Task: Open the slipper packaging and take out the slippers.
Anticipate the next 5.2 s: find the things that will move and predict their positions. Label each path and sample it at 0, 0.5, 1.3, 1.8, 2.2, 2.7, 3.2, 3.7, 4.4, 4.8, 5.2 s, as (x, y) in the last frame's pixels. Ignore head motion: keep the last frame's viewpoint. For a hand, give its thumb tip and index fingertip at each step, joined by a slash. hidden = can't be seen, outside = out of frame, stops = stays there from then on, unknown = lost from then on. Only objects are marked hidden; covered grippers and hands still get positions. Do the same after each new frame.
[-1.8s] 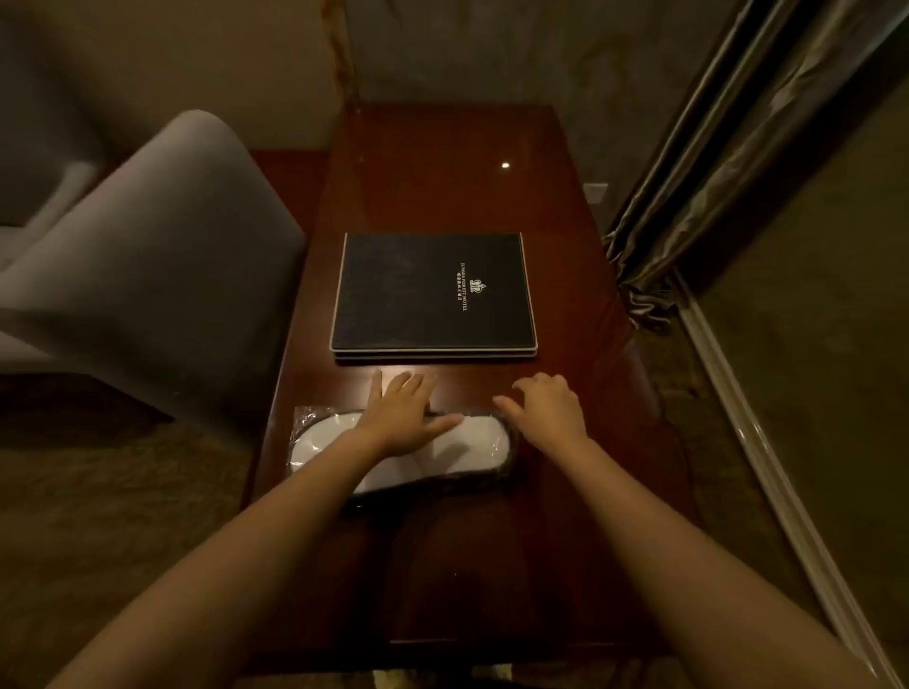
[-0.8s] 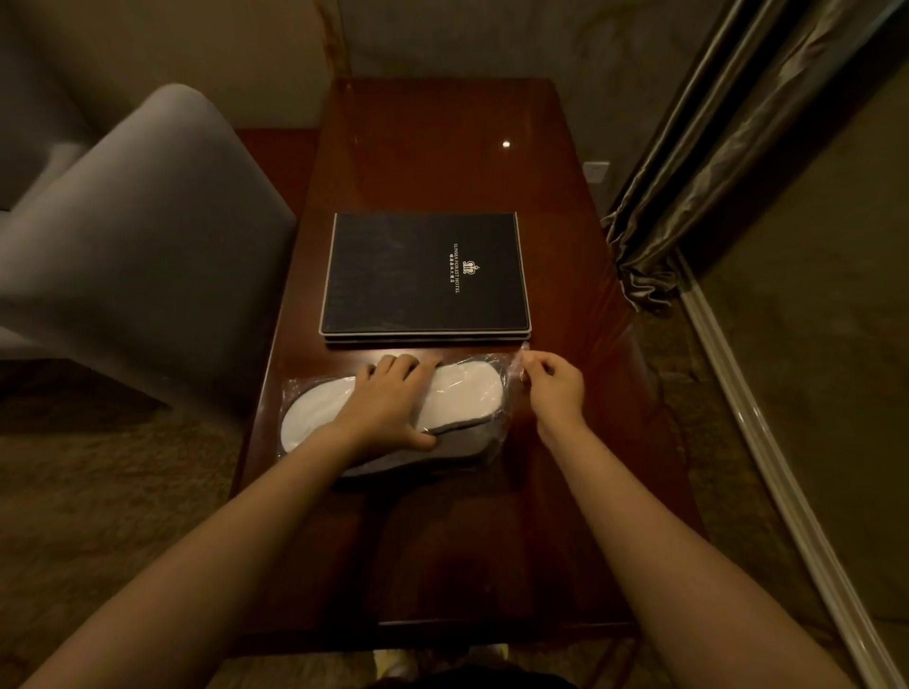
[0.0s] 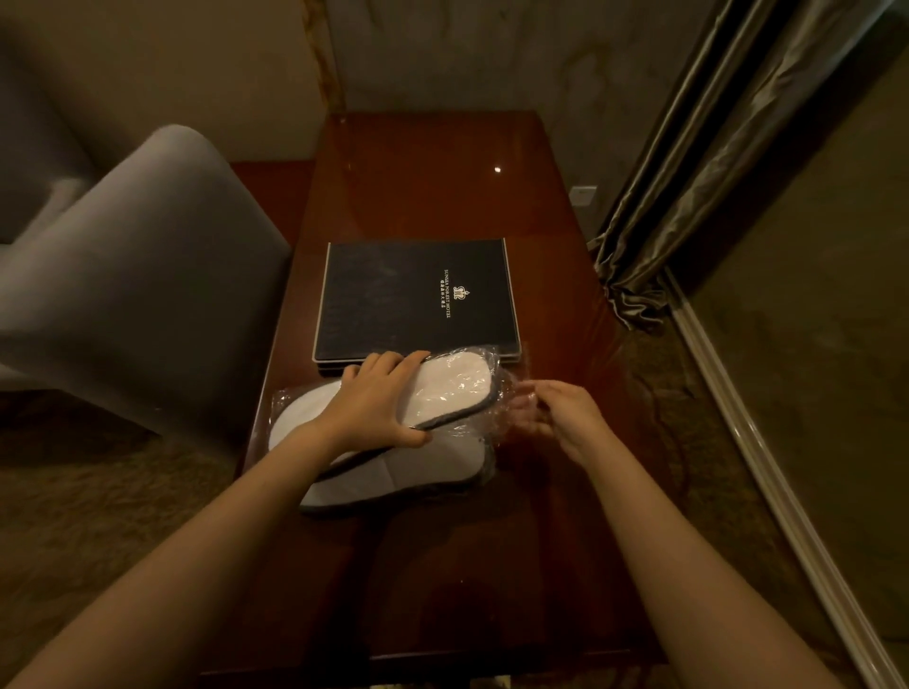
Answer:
white slipper with dark trim: (384, 405) (396, 391) (403, 391) (420, 399) (421, 397) (459, 393) (476, 391) (558, 294) (474, 312) stops
clear plastic slipper wrapper: (388, 403) (396, 390) (402, 391) (416, 400) (420, 397) (414, 398) (421, 383) (389, 340) (428, 339) (412, 342) (412, 342)
clear plastic slipper wrapper: (396, 473) (396, 473) (396, 473) (396, 473) (396, 473) (396, 473) (396, 473) (396, 473) (396, 473) (396, 473) (381, 459)
left hand: (430, 436)/(427, 349) (440, 432)/(437, 333) (434, 434)/(435, 333) (447, 431)/(439, 334) (444, 434)/(441, 334) (431, 449)/(431, 339) (439, 437)/(447, 332) (425, 357)/(415, 292) (455, 368)/(428, 308) (455, 488)/(439, 400) (443, 490)/(440, 408)
right hand: (533, 386)/(514, 389) (485, 359)/(488, 363) (510, 353)/(502, 368) (526, 344)/(489, 350) (518, 353)/(496, 337) (533, 361)/(530, 332) (495, 376)/(487, 351) (601, 293)/(598, 266) (499, 342)/(510, 327) (494, 344)/(516, 335) (488, 371)/(495, 358)

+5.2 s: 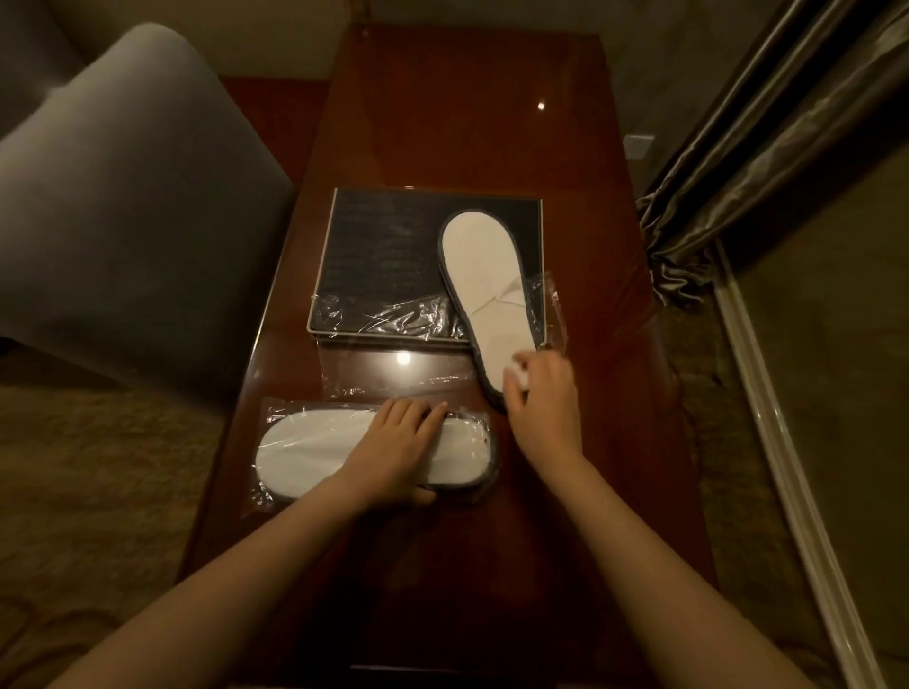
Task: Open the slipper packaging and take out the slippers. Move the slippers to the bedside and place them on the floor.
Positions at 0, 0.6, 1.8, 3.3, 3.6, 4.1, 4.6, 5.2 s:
white slipper with dark trim: (490, 303) (490, 303) (490, 303) (490, 303) (490, 303) (490, 303) (507, 296) (481, 236)
stacked pair of white slippers: (375, 453) (370, 451) (361, 432) (549, 408) (570, 325) (575, 290) (567, 282) (559, 205)
clear plastic slipper wrapper: (374, 453) (367, 454) (361, 451) (337, 414) (374, 411) (415, 447) stops
left hand: (439, 495)/(445, 400) (464, 487)/(440, 371) (445, 486)/(434, 353) (404, 431)/(400, 355) (445, 461)/(432, 386) (472, 397)/(449, 406) (501, 325)/(446, 315) (451, 261)/(440, 250)
right hand: (505, 369)/(514, 353) (510, 393)/(509, 402) (516, 404)/(518, 383) (583, 392)/(581, 385) (617, 343)/(622, 341) (608, 315)/(613, 317) (597, 303)/(599, 302) (592, 241)/(596, 236)

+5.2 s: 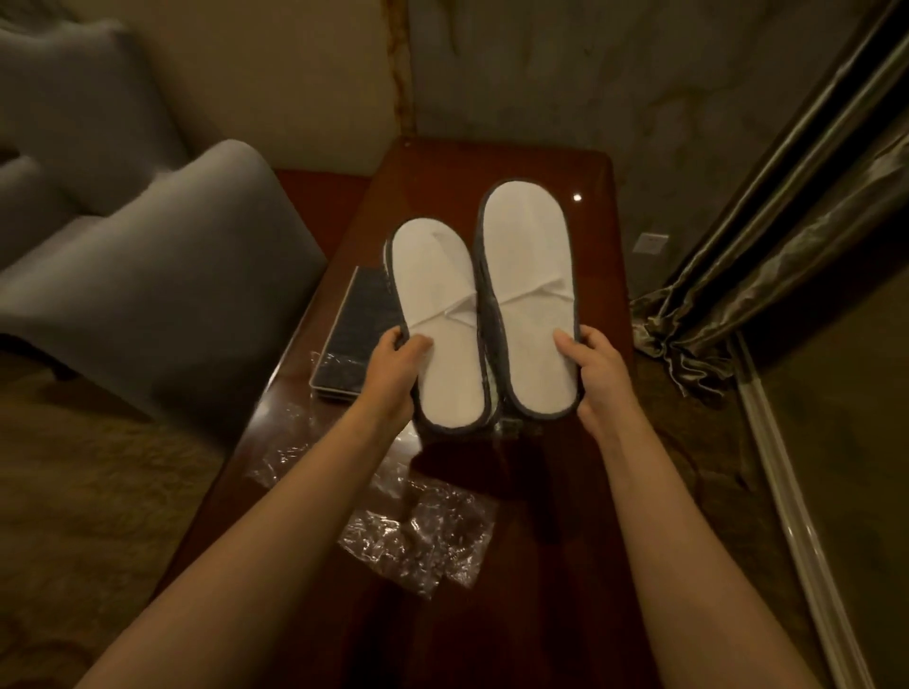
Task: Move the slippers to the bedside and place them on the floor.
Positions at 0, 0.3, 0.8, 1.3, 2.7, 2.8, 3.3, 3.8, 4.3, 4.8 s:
white slipper with dark trim: (440, 321) (259, 351) outside outside outside outside outside outside outside outside
stacked pair of white slippers: (530, 298) (388, 292) outside outside outside outside outside outside outside outside
left hand: (428, 338)/(422, 328) (266, 365)/(268, 352) outside outside outside outside outside outside outside outside
right hand: (554, 332)/(558, 328) (407, 321)/(416, 307) outside outside outside outside outside outside outside outside

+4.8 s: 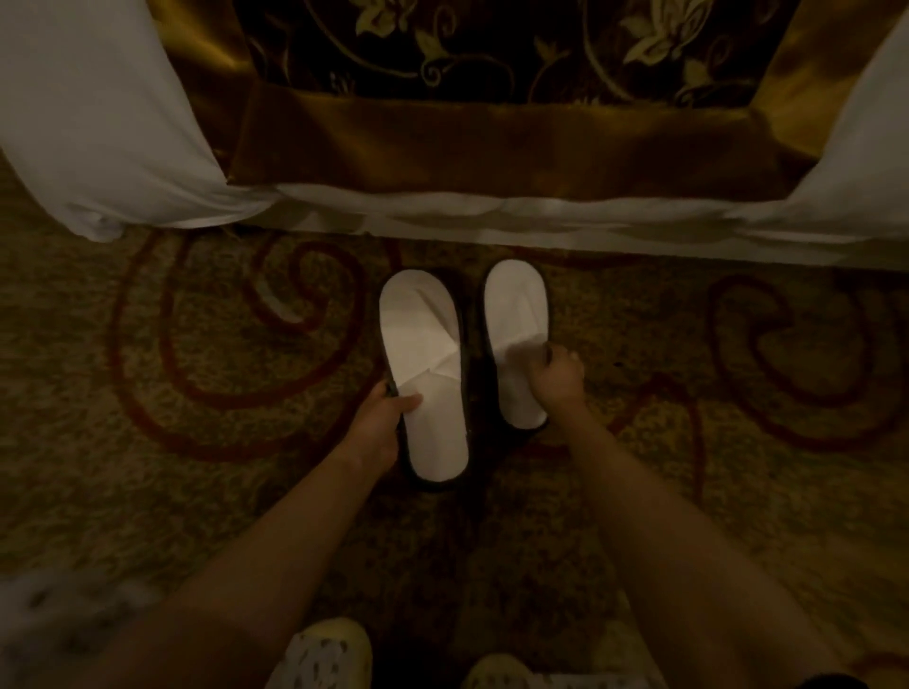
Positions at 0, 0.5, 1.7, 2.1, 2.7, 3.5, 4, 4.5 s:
white slipper with dark trim: (425, 374) (286, 244) hidden hidden hidden outside outside outside
stacked pair of white slippers: (517, 342) (551, 264) hidden hidden hidden hidden hidden hidden
left hand: (421, 397)/(408, 373) (166, 250)/(229, 186) unknown
right hand: (531, 353)/(543, 356) (314, 65)/outside unknown

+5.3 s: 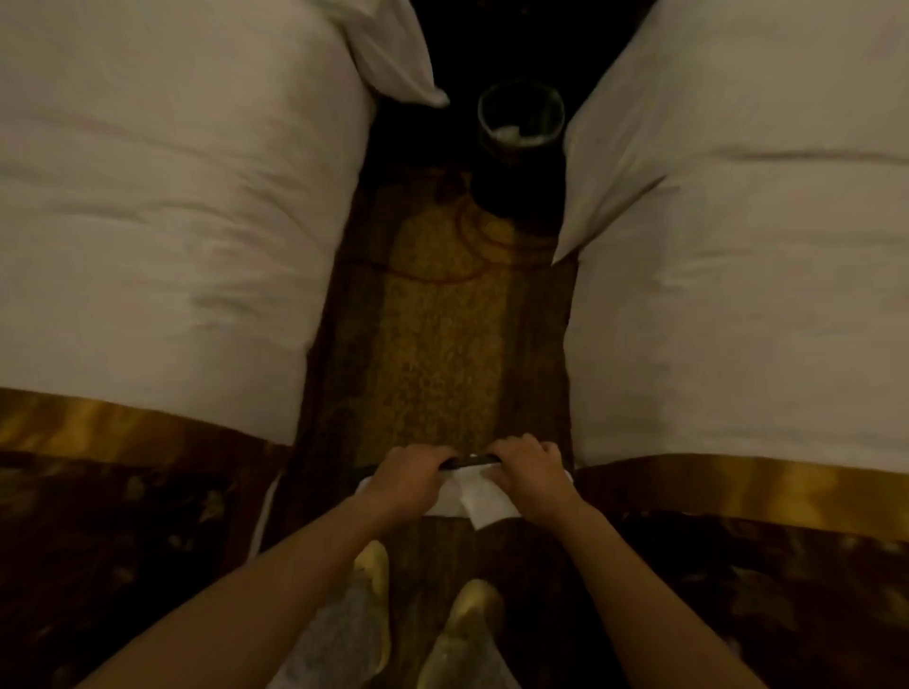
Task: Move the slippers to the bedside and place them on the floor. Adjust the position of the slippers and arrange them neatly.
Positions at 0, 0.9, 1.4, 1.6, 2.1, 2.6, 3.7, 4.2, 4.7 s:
white slipper with dark trim: (463, 490) (491, 433) (501, 385) (497, 380) (499, 389) (499, 389) (503, 378) stops
white slipper with dark trim: hidden hidden (485, 431) (482, 439) (475, 412) (489, 444) (490, 447) (493, 447) (494, 453)
left hand: (445, 470)/(458, 452) (496, 414)/(502, 413) (476, 424)/(479, 420) (474, 433)/(478, 430) (471, 407)/(475, 407) (449, 413)/(446, 403) (465, 378)/(456, 356) (464, 434)/(451, 413) (467, 442)/(452, 419)
right hand: (488, 461)/(486, 451) (492, 407)/(508, 371) (516, 394)/(526, 378) (513, 389)/(522, 371) (499, 442)/(491, 414) (514, 450)/(516, 443) (541, 393)/(551, 380) (537, 445)/(553, 443) (540, 447)/(556, 445)

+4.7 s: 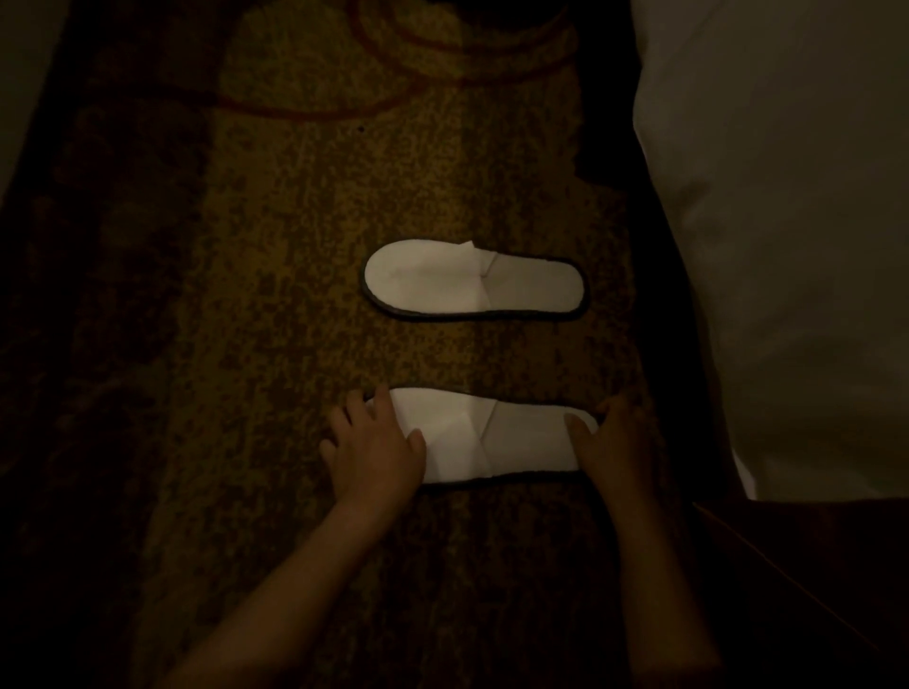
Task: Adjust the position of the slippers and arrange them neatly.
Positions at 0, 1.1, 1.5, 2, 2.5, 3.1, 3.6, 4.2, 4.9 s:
white slipper with dark trim: (477, 438) (747, 638) (747, 638) hidden hidden hidden hidden hidden hidden

